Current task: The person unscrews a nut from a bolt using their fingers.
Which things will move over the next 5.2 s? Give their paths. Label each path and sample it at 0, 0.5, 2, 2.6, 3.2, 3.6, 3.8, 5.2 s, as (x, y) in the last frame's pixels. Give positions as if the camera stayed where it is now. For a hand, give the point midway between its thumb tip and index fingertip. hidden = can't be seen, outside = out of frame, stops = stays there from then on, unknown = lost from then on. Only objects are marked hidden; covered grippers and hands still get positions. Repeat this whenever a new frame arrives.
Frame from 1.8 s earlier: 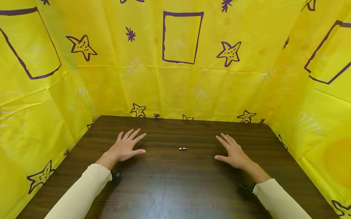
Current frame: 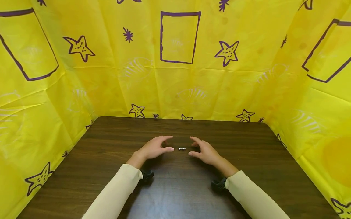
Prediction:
small metal bolt: (182, 148) (182, 148) (182, 148) (183, 144) stops
small metal nut: (183, 148) (183, 148) (183, 148) (184, 144) stops
left hand: (171, 144) (177, 146) (180, 150) (181, 144) stops
right hand: (188, 146) (182, 148) (182, 150) (183, 145) (184, 143) (184, 141) (185, 142) (181, 143)

